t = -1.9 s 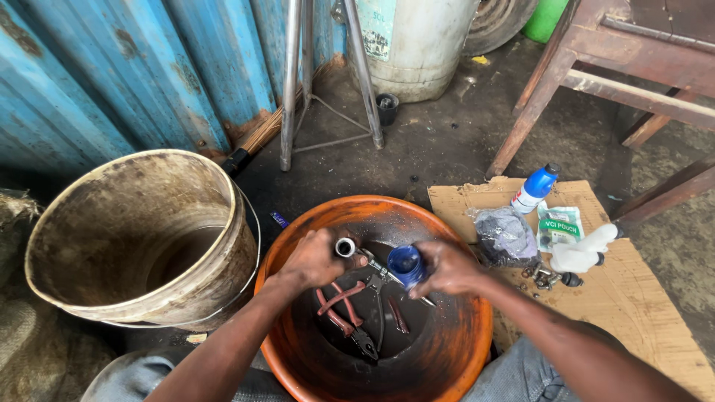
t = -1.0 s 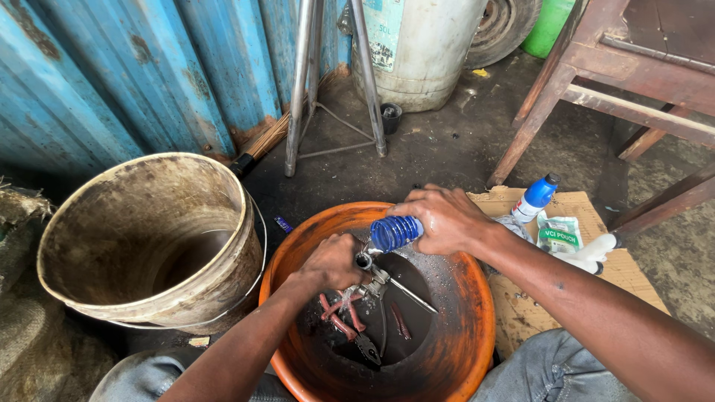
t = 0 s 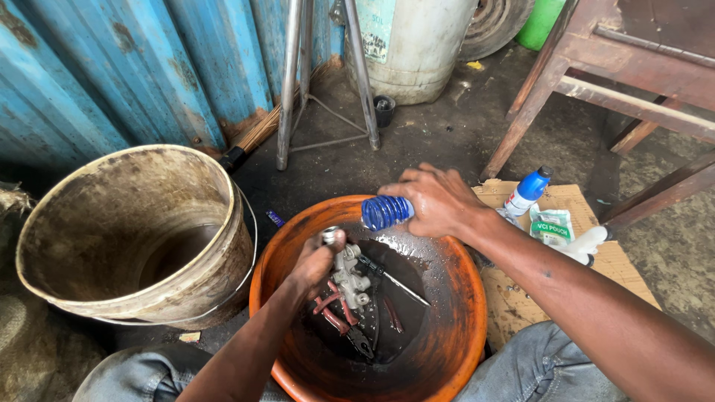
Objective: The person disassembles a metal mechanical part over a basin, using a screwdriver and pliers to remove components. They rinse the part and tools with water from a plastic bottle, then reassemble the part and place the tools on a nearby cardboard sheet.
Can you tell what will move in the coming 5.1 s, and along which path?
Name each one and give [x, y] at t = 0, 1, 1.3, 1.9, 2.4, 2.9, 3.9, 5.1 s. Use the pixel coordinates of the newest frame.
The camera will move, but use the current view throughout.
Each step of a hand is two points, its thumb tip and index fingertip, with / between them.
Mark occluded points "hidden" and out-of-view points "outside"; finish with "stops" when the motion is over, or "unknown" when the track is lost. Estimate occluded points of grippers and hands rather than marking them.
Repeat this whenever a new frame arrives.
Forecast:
silver metal cylinder part: [347, 272] [348, 246] [342, 251] [336, 190] [350, 184] [343, 275] [338, 284] [330, 274]
blue ribbed plastic bottle: [388, 212] [398, 207] [396, 238] [402, 241] [401, 240] [416, 234] [409, 173] [396, 188]
green-handled screwdriver: [393, 280] [393, 280] [393, 280] [393, 280] [393, 280] [393, 280] [393, 280] [389, 258]
left hand: [347, 237]/[352, 238] [351, 229]/[348, 210] [331, 257]/[334, 213] [356, 247]/[376, 225] [354, 245]/[368, 225] [347, 230]/[344, 227] [342, 257]/[325, 243] [328, 245]/[346, 250]
right hand: [404, 230]/[383, 192] [395, 240]/[405, 197] [397, 269]/[408, 226] [401, 270]/[407, 231] [397, 269]/[404, 228] [424, 250]/[404, 220] [397, 194]/[416, 168] [396, 289]/[396, 283]

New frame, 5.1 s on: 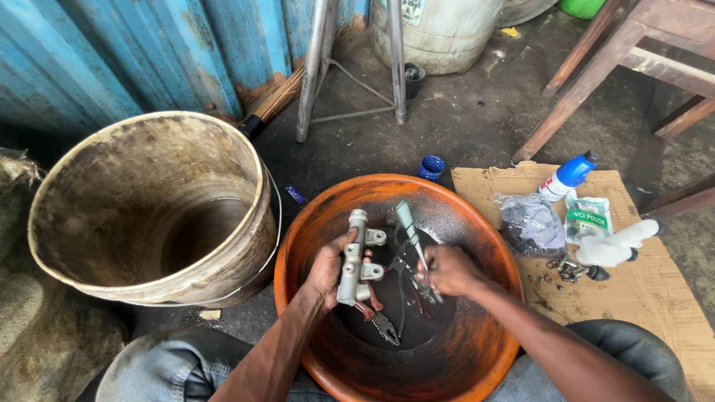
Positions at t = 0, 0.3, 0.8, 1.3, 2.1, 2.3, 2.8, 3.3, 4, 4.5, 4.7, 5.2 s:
silver metal cylinder part: [354, 259] [358, 260] [358, 261] [362, 258] [358, 256] [356, 257] [363, 265] [359, 264] [356, 255] [359, 259] [358, 257] [355, 235]
green-handled screwdriver: [416, 243] [435, 217] [412, 225] [426, 230] [433, 230] [431, 231] [426, 223] [434, 230] [399, 268] [400, 251] stops
left hand: [354, 228]/[372, 234] [355, 231]/[370, 235] [358, 231]/[365, 235] [361, 229]/[369, 231] [349, 225]/[375, 238] [346, 228]/[372, 237] [352, 244]/[374, 252] [341, 242]/[363, 243] [338, 229]/[355, 237] [339, 234]/[337, 240] [342, 235]/[335, 241] [365, 204]/[362, 212]
right hand: [421, 277]/[420, 270] [404, 251]/[406, 240] [382, 264]/[393, 257] [390, 264]/[402, 266] [384, 261]/[394, 262] [383, 265]/[392, 263] [386, 263]/[399, 255] [383, 270]/[396, 268] [401, 283]/[395, 259] [391, 269]/[385, 267] [382, 277]/[375, 278] [445, 214]/[433, 199]

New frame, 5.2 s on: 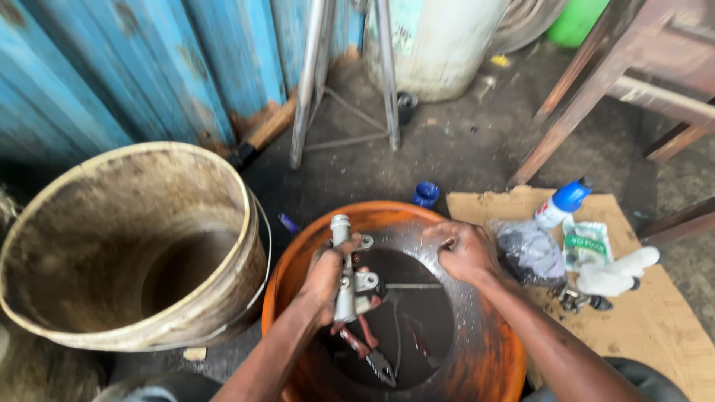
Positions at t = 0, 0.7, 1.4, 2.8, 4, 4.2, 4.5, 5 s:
silver metal cylinder part: [346, 271] [333, 253] [368, 265] [401, 261] [400, 272] [396, 274] stops
blue ribbed plastic bottle: [426, 194] [420, 199] [375, 207] hidden [337, 192] [376, 235] [333, 215] [327, 197]
left hand: [355, 239]/[353, 247] [356, 209]/[355, 222] [391, 217]/[376, 206] [206, 279]/[204, 272] [339, 221]/[344, 176] [362, 261]/[384, 222] [364, 270]/[373, 250] [360, 248]/[373, 228]
right hand: [438, 245]/[426, 229] [436, 211]/[426, 198] [403, 245]/[396, 206] [402, 265]/[417, 221] [401, 279]/[399, 241] [397, 284]/[392, 249] [392, 292]/[395, 242] [393, 278]/[393, 239]

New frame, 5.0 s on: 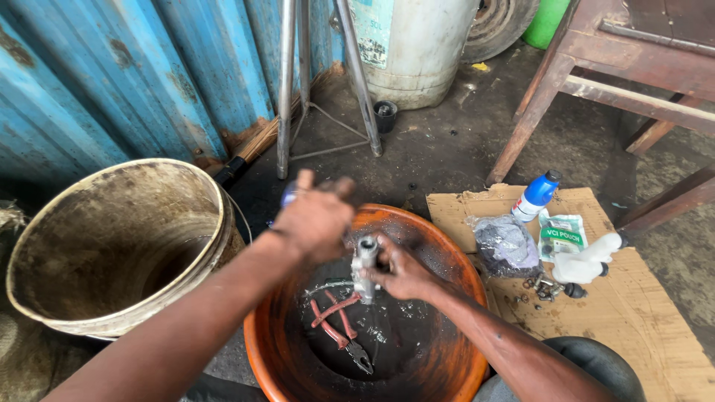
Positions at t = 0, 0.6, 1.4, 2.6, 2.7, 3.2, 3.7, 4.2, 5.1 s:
silver metal cylinder part: [365, 267] [370, 255] [382, 249] [372, 247] [370, 274] [368, 256] [373, 255] [350, 237] [375, 227]
blue ribbed plastic bottle: [292, 198] [189, 155] hidden hidden hidden hidden hidden hidden hidden
left hand: [324, 242]/[338, 225] [202, 173]/[177, 127] [215, 192]/[218, 179] [335, 273]/[334, 264] [338, 269]/[338, 262] [340, 272]/[340, 262] [338, 273]/[338, 265] [347, 232]/[345, 221] [384, 238]/[373, 213]
right hand: [366, 273]/[367, 237] [373, 245]/[379, 214] [395, 229]/[402, 212] [387, 243]/[396, 229] [385, 249]/[391, 238] [381, 248]/[385, 233] [393, 245]/[394, 228] [393, 249]/[382, 254] [363, 269]/[393, 218]

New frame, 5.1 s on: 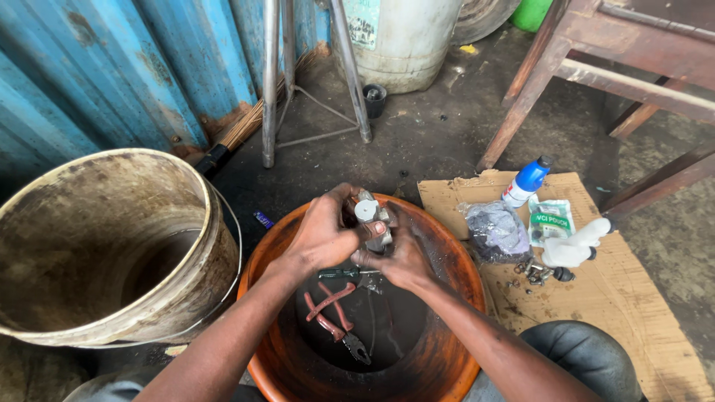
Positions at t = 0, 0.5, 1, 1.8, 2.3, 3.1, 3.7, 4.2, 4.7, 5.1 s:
silver metal cylinder part: [370, 219] [496, 209] [534, 300] stops
green-handled screwdriver: [351, 272] [351, 272] [351, 272] [356, 262] [381, 242] [351, 285] [305, 280] [302, 323] [357, 330] [392, 279]
red-handled combination pliers: [342, 333] [342, 333] [342, 333] [332, 334] [333, 293] [314, 251] [312, 242] [335, 232] [366, 254] [382, 210]
thin pliers with curved red handles: [331, 299] [331, 299] [331, 299] [360, 281] [365, 238] [350, 244] [351, 247] [365, 251] [380, 254] [391, 257]
thin grey hose: [372, 319] [372, 319] [372, 319] [392, 316] [370, 284] [341, 254] [315, 226] [341, 224] [403, 245] [409, 198]
left hand: [379, 229]/[366, 203] [352, 264]/[341, 251] [333, 313]/[328, 290] [340, 350]/[318, 308] [342, 289]/[316, 300] [333, 261]/[338, 264] [324, 242]/[338, 271] [345, 270]/[345, 268] [380, 295]/[370, 264] [337, 265]/[340, 256]
right hand: [355, 261]/[384, 207] [498, 243]/[507, 208] [509, 259]/[511, 246] [399, 273]/[386, 261] [383, 260]/[391, 261] [351, 269]/[341, 276] [386, 256]/[400, 260] [329, 257]/[322, 252] [363, 248]/[355, 257] [374, 217]/[370, 225]

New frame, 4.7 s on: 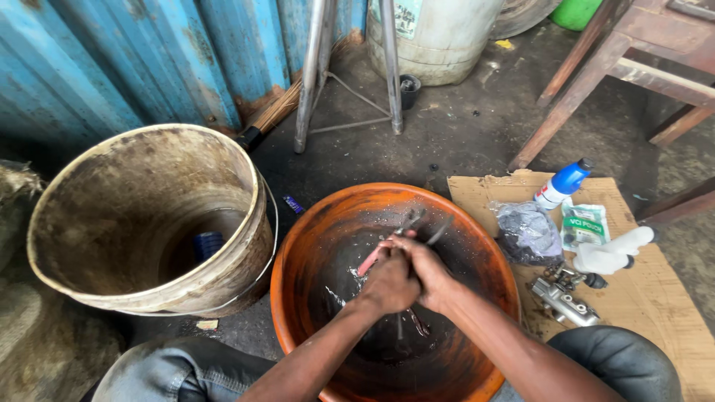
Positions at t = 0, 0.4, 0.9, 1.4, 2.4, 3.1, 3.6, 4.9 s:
blue ribbed plastic bottle: [209, 245] [209, 245] [209, 245] hidden hidden [206, 204] [358, 177] [284, 154]
green-handled screwdriver: [400, 313] [433, 264] [446, 277] [441, 280] [433, 283] [427, 277] [416, 260] hidden
red-handled combination pliers: [393, 241] [414, 198] [396, 233] [391, 238] [384, 240] [387, 231] [384, 221] [393, 217]
thin pliers with curved red handles: [412, 242] [424, 246] [430, 275] [426, 276] [418, 279] [415, 272] [414, 269] [430, 268]
thin grey hose: [436, 234] [447, 188] [423, 219] [416, 221] [409, 224] [423, 218] [432, 220] [428, 204]
left hand: [407, 283]/[396, 251] [371, 250]/[373, 241] [231, 157]/[220, 165] [200, 244]/[201, 224] [225, 250]/[221, 255] [207, 203]/[206, 185] [330, 202]/[327, 186] [325, 196]/[347, 148]
right hand: [393, 235]/[383, 243] [407, 205]/[401, 213] [397, 241]/[408, 262] [394, 246]/[398, 261] [385, 248]/[384, 256] [388, 251]/[388, 258] [393, 257]/[392, 249] [390, 229]/[401, 233]

